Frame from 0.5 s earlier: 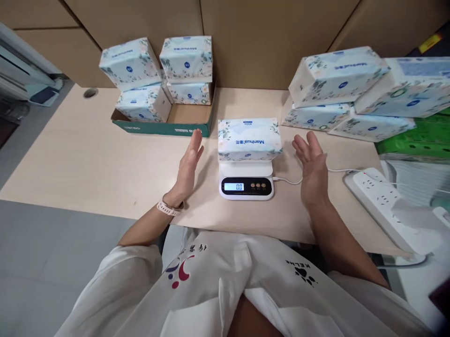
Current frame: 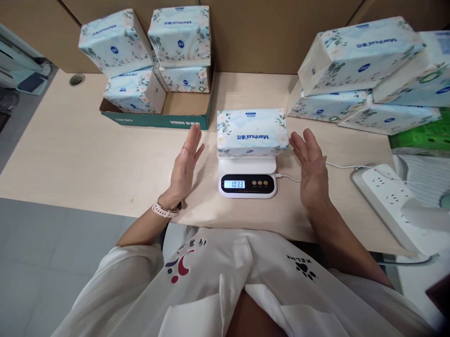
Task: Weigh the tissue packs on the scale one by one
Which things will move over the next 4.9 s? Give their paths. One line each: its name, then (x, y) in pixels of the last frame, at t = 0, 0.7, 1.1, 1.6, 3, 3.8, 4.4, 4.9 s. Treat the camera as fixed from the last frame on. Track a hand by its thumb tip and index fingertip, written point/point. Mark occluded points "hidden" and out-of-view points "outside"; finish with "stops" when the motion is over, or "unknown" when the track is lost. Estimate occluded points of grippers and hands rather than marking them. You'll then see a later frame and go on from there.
floral Manhua tissue pack: (252, 132) (252, 132) (252, 132) (249, 131) outside stops
floral Manhua tissue pack: (180, 36) (180, 36) (180, 36) (180, 36) (180, 36) (228, 81) (256, 133) (256, 133)
left hand: (183, 145)/(203, 122) (183, 148)/(204, 126) (186, 147)/(202, 124) (207, 151)/(217, 128) (106, 19)/(105, 7) (180, 85)/(210, 73) (191, 142)/(194, 115) (188, 144)/(215, 130)
right hand: (324, 157)/(303, 127) (319, 160)/(300, 131) (319, 158)/(298, 131) (293, 148)/(278, 125) outside (289, 38)/(240, 52) (327, 152)/(309, 130) (339, 152)/(303, 139)

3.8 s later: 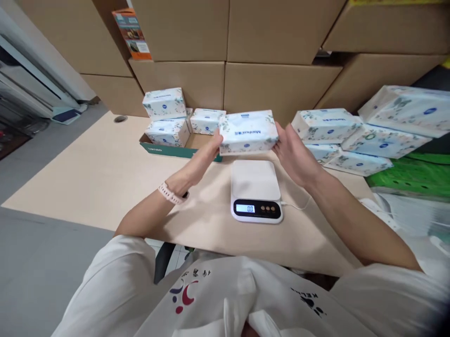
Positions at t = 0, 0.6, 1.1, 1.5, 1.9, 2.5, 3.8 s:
floral Manhua tissue pack: (247, 132) (264, 168) stops
left hand: (224, 133)/(238, 127) (220, 168)/(219, 150) (217, 169)/(233, 162) (217, 168)/(233, 162) (219, 168)/(232, 165) (221, 167)/(230, 167) (212, 157)/(205, 182)
right hand: (289, 118)/(257, 119) (321, 183)/(304, 168) (330, 184)/(301, 174) (327, 184)/(299, 175) (326, 183)/(298, 177) (329, 182)/(302, 175) (344, 184)/(321, 177)

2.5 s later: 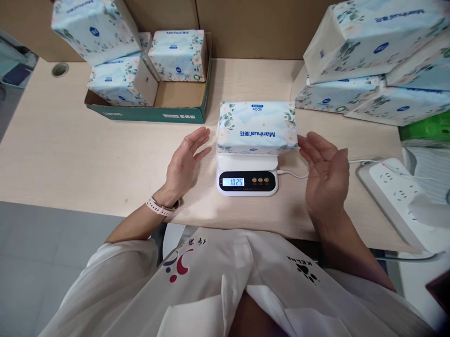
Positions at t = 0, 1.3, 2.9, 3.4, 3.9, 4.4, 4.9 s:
floral Manhua tissue pack: (257, 126) (257, 126) (378, 126) (386, 132) stops
floral Manhua tissue pack: (123, 81) (123, 81) (123, 81) (123, 81) (126, 76) (129, 69) (259, 132)
left hand: (187, 135)/(207, 132) (173, 121)/(174, 157) (401, 117)/(367, 97) (49, 55)/(60, 51) unknown
right hand: (348, 145)/(308, 134) (371, 147)/(337, 136) (393, 130)/(441, 110) (273, 74)/(248, 84) (138, 50)/(154, 69) unknown

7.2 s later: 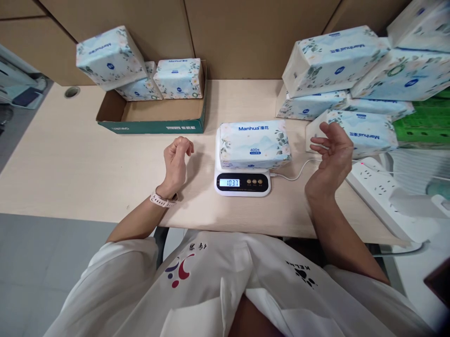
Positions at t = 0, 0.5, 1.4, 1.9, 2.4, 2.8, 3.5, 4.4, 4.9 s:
floral Manhua tissue pack: (254, 143) (253, 143) (379, 108) stops
floral Manhua tissue pack: (111, 57) (111, 57) (111, 57) (111, 57) (118, 47) (238, 127) (246, 137) stops
left hand: (188, 134)/(187, 157) (219, 135)/(222, 134) (234, 46)/(230, 18) unknown
right hand: (344, 150)/(329, 125) (291, 152)/(286, 127) outside outside/(148, 25) outside/(110, 22) (278, 120)/(253, 113) (320, 151)/(318, 125) (326, 149)/(310, 132) (323, 148)/(302, 134)

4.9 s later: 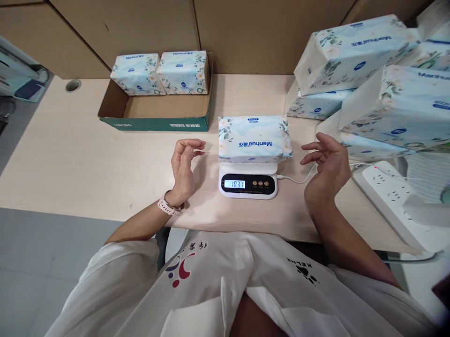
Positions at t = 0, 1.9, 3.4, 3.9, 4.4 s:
floral Manhua tissue pack: (183, 73) (183, 73) (166, 71) (262, 137) (254, 144)
left hand: (190, 142)/(198, 146) (170, 32)/(160, 16) (120, 36)/(160, 59) unknown

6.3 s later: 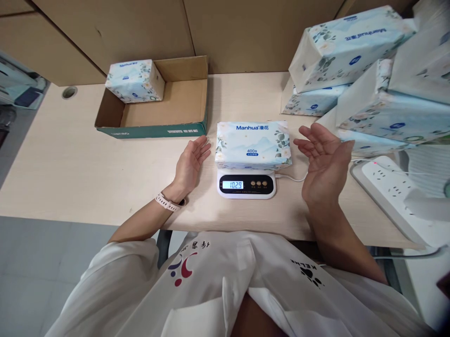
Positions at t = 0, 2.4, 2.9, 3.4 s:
floral Manhua tissue pack: (135, 81) (135, 81) (135, 81) (159, 87)
left hand: (190, 137)/(207, 137) outside unknown

